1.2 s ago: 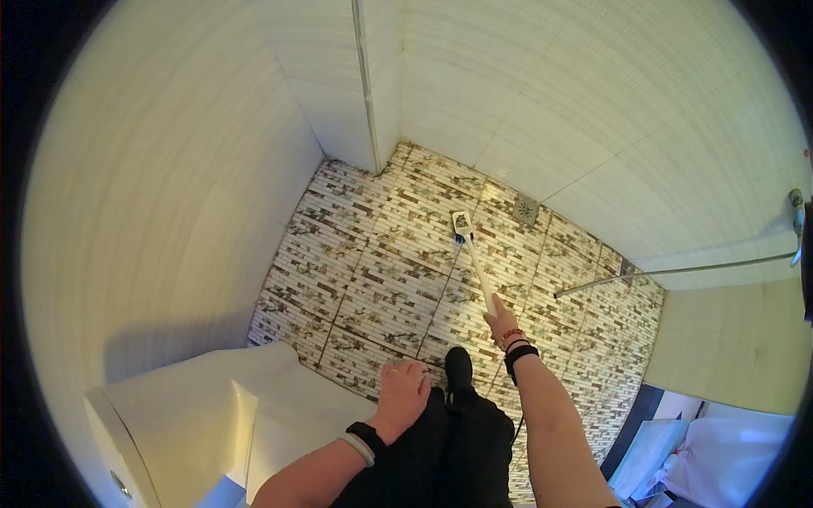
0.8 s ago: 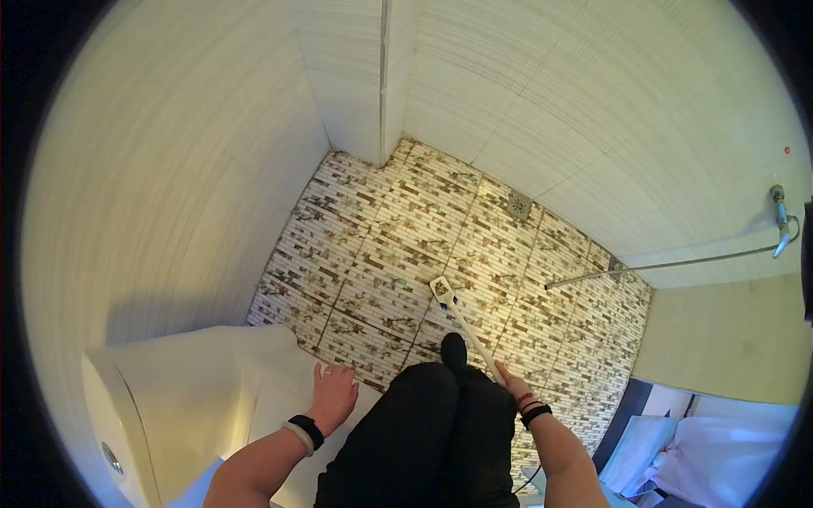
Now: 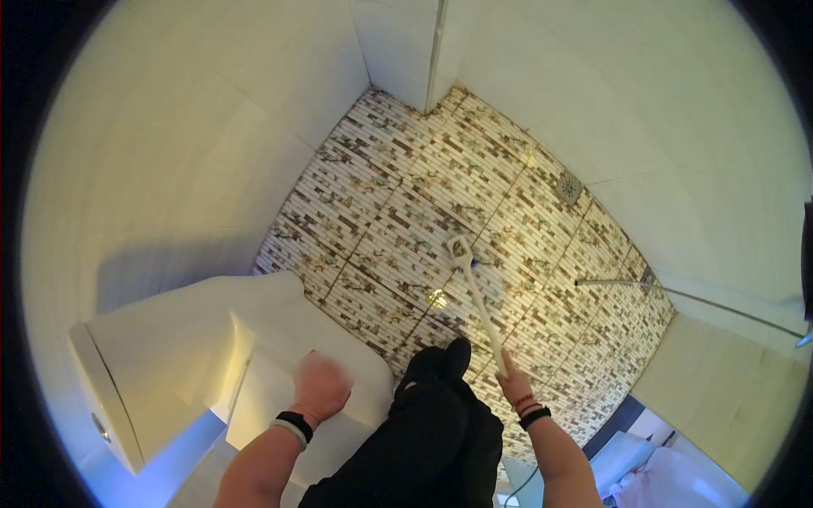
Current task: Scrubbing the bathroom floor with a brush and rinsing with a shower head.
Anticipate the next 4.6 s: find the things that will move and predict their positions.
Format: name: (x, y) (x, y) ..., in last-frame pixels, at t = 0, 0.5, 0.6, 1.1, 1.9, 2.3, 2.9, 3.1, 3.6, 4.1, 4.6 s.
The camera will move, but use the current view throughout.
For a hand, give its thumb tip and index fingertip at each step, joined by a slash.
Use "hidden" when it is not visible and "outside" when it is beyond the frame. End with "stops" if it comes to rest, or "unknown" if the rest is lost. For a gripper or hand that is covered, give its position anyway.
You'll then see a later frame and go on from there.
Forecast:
white long-handled scrub brush: (480, 302) (493, 248) (497, 255) (470, 330) (464, 335) (507, 269) (495, 254) (498, 247) (469, 297) (488, 265) (477, 243)
right hand: (501, 376)/(510, 347) (497, 309)/(513, 285) (505, 317)/(518, 293) (498, 392)/(504, 368) (501, 397)/(507, 372) (510, 335)/(523, 311) (504, 315)/(518, 293) (504, 300)/(519, 279) (500, 362)/(507, 336) (514, 330)/(523, 306) (504, 304)/(510, 280)

